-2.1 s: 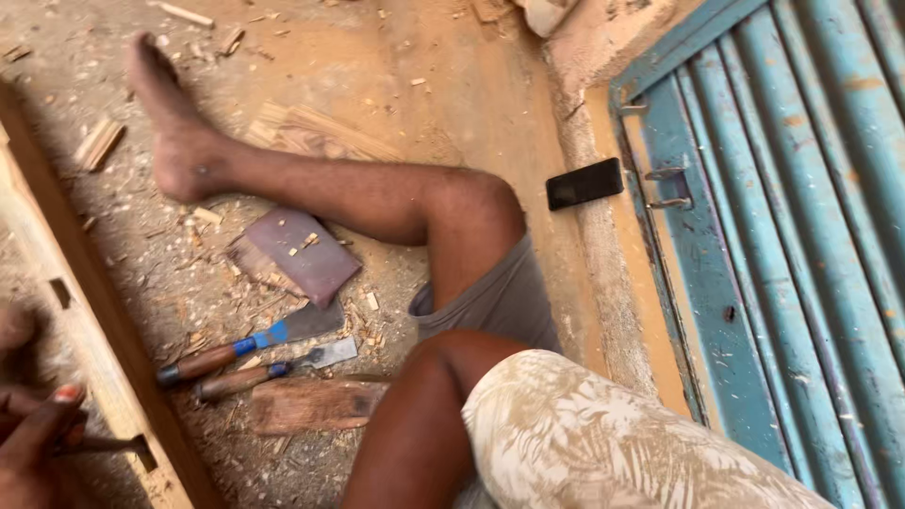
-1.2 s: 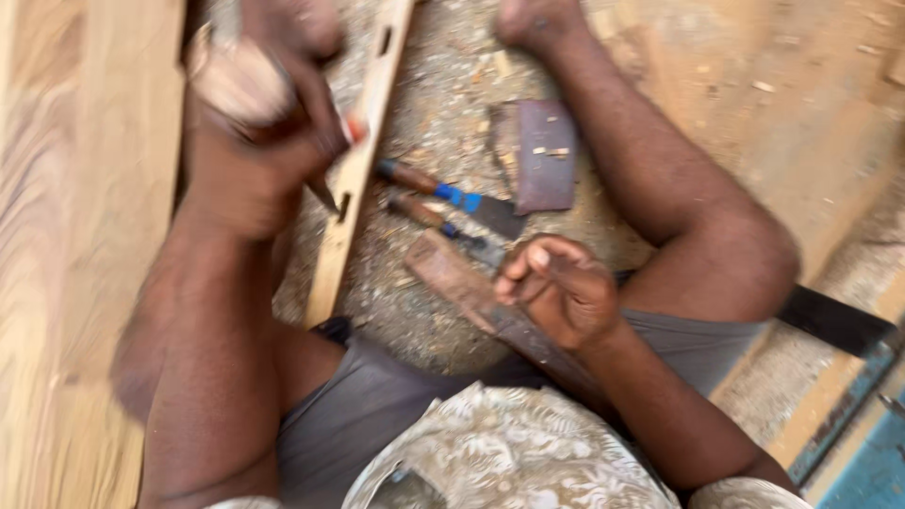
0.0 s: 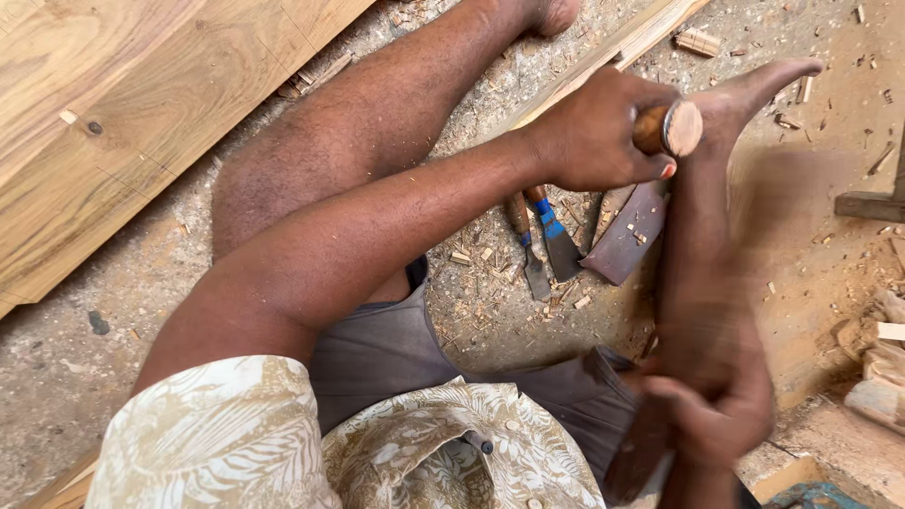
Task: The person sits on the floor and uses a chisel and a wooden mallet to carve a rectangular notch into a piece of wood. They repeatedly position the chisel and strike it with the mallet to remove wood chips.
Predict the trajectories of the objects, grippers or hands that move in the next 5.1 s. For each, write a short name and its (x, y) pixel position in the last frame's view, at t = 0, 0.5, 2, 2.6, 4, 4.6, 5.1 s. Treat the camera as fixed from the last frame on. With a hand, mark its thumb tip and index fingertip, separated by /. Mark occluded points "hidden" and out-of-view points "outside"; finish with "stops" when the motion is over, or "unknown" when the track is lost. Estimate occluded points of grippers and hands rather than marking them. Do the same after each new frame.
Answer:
wooden mallet: (707, 325) (732, 179) (801, 277) (785, 171) (767, 294) (823, 283) (703, 253)
long narrow chisel with wooden handle: (648, 133) (636, 118) (621, 97) (612, 122) (634, 192) (612, 142) (546, 221)
left hand: (668, 170)/(678, 126) (640, 156)/(653, 118) (643, 152)/(659, 106) (612, 167)/(631, 124) (645, 219)/(668, 194) (623, 185)/(636, 152) (576, 236)/(591, 197)
right hand: (651, 361)/(718, 318) (767, 155)/outside (680, 236)/(760, 205) (710, 223)/(798, 181) (663, 349)/(688, 330) (714, 207)/(784, 179) (673, 305)/(735, 265)

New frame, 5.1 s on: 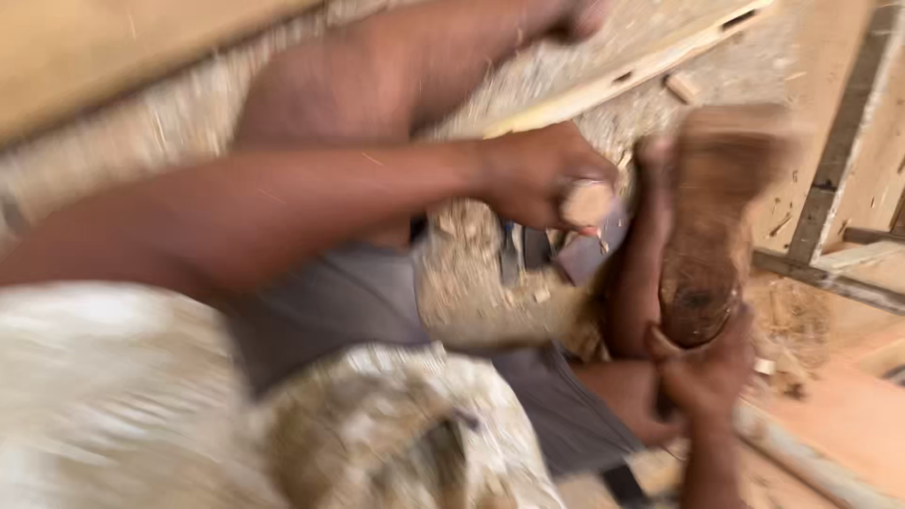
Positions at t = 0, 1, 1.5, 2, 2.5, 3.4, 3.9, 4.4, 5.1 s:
wooden mallet: (704, 262) (636, 327) (599, 302) (595, 301) (602, 308) (768, 316) (774, 328) (774, 350) (798, 354)
long narrow chisel with wooden handle: (573, 198) (714, 42) (757, 49) (702, 95) (701, 101) (652, 170) (651, 172) (665, 164) (650, 133)
left hand: (600, 219)/(627, 183) (740, 84)/(723, 44) (802, 119)/(833, 16) (715, 154)/(751, 105) (712, 158)/(739, 112) (641, 192)/(692, 145) (654, 203)/(689, 172) (650, 196)/(667, 176) (641, 170)/(680, 136)
right hand: (653, 307)/(719, 279) (585, 363)/(597, 347) (559, 346)/(572, 330) (547, 350)/(565, 330) (551, 353)/(572, 332) (629, 310)/(713, 309) (645, 328)/(740, 331) (653, 343)/(748, 344) (670, 298)/(750, 309)

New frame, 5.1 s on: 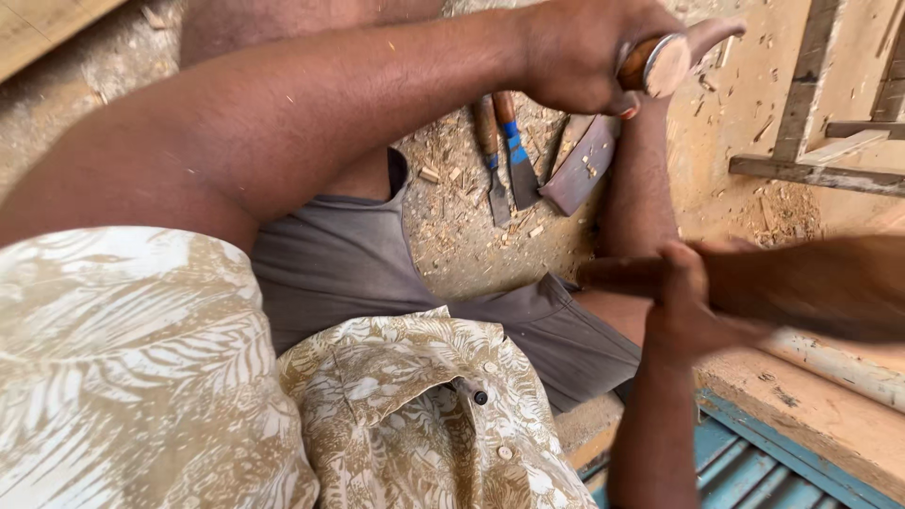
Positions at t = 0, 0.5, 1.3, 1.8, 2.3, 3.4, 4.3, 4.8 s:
wooden mallet: (792, 286) (818, 276) (719, 121) (879, 326) (853, 192) (663, 212) (567, 243) (486, 256)
long narrow chisel with wooden handle: (636, 66) (631, 55) (639, 22) (626, 59) (568, 83) (467, 135) outside outside
left hand: (629, 109)/(668, 67) (624, 110)/(654, 69) (638, 86)/(670, 45) (638, 96)/(651, 56) (601, 118)/(624, 66) (507, 167)/(521, 130) outside (801, 18)/outside
right hand: (663, 241)/(743, 246) (672, 230)/(764, 208) (671, 210)/(765, 165) (693, 183)/(794, 128) (697, 219)/(850, 184) (613, 272)/(652, 240) (536, 298)/(545, 271) (488, 317)/(493, 274)

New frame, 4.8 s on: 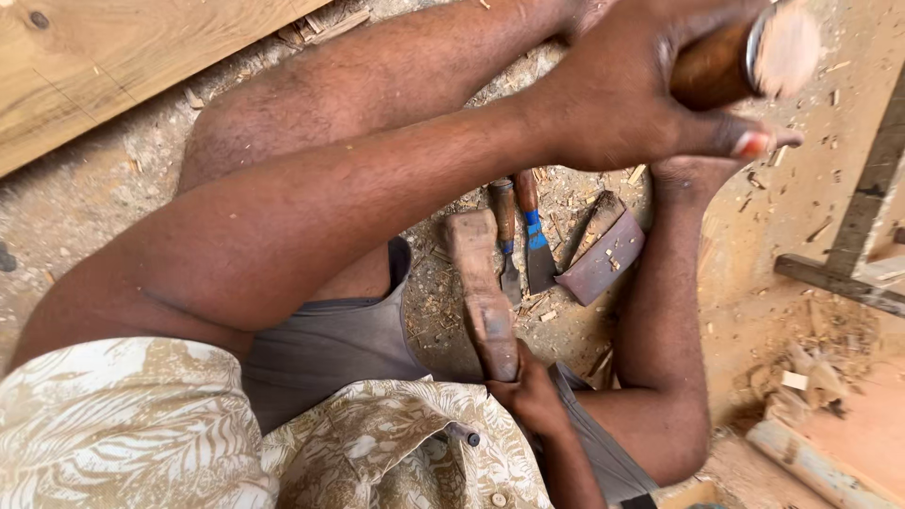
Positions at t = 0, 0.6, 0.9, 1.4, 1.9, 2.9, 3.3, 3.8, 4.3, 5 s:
wooden mallet: (489, 322) (488, 315) (495, 314) (865, 265) (893, 364) (881, 298) (659, 266) (491, 344) (483, 343) (487, 350)
long narrow chisel with wooden handle: (700, 73) (659, 30) (646, 22) (629, 80) (634, 86) (586, 121) (554, 176) (790, 65) (811, 111) (640, 209)
left hand: (769, 154)/(800, 23) (726, 93)/(718, 20) (697, 86)/(686, 29) (653, 125)/(674, 93) (658, 134)/(669, 94) (615, 165)/(623, 130) (572, 208)/(569, 178) (789, 116)/(780, 67) (810, 166)/(815, 107) (376, 65)/outside
right hand: (487, 386)/(496, 341) (483, 379)/(496, 335) (488, 383)/(498, 342) (730, 284)/(817, 227) (735, 279)/(798, 238) (747, 293)/(821, 263) (608, 348)/(641, 304) (485, 415)/(495, 369) (485, 398)/(505, 355) (590, 251)/(606, 233)

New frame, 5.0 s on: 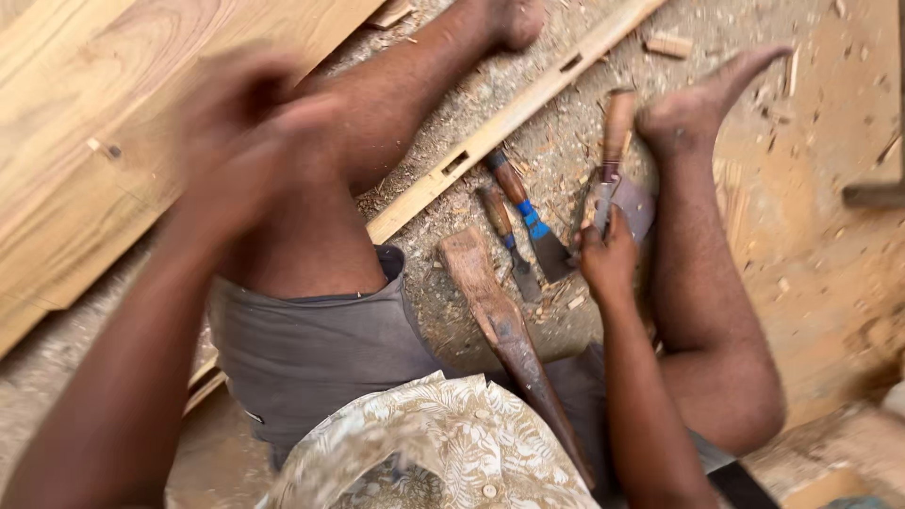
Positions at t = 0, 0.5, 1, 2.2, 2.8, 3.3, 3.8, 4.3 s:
wooden mallet: (512, 346) (512, 346) (564, 327) (523, 374) stops
long narrow chisel with wooden handle: (609, 173) (579, 191) stops
short wide chisel with dark blue collar: (509, 242) (509, 242) (509, 242) (509, 242) (509, 242) (505, 262) (556, 249) (567, 212)
long wooden beam with rectangular notches: (410, 204) (393, 195) (395, 214) (393, 221) (429, 237) (423, 238) (424, 213) (424, 213)
left hand: (308, 116)/(264, 67) (244, 324)/(216, 303) (271, 283)/(250, 271) (261, 338)/(247, 326) (240, 371)/(228, 357) (224, 397)/(219, 381) (215, 390)/(213, 370) (637, 288)/(640, 241)
right hand: (585, 225)/(598, 204) (537, 279)/(551, 243) (550, 351)/(594, 278) (534, 329)/(543, 295) (523, 284)/(529, 262) (507, 276)/(514, 259) (538, 263)/(552, 259) (523, 238)/(550, 206)

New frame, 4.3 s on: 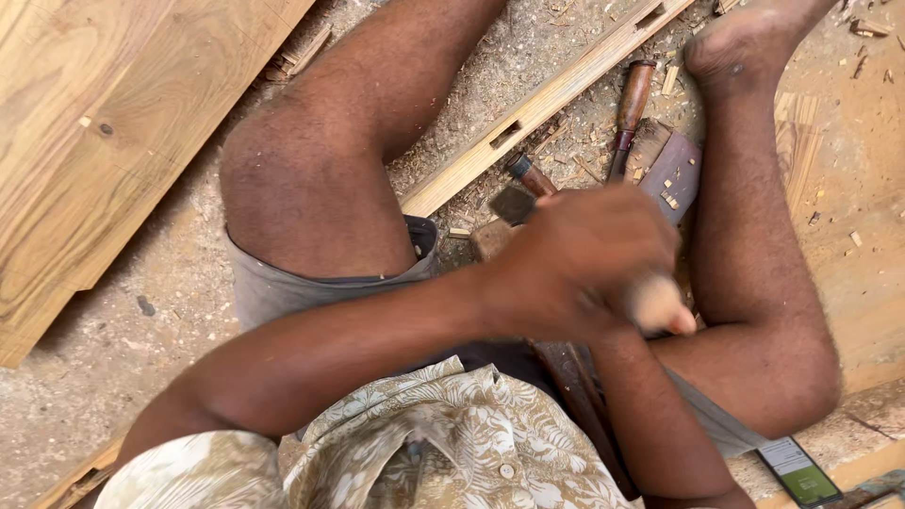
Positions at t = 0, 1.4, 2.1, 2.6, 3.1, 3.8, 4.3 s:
short wide chisel with dark blue collar: (566, 240) (447, 67) (440, 84) (488, 116) hidden hidden hidden
left hand: (662, 327)/(665, 276) (603, 268)/(609, 233) (606, 261)/(608, 234) (587, 200)/(592, 164) (576, 188)/(578, 158) (543, 181)/(540, 155) (557, 165)/(555, 140)
right hand: (535, 232)/(569, 192) (495, 188)/(500, 156) (506, 185)/(525, 149) (605, 181)/(616, 161) unknown

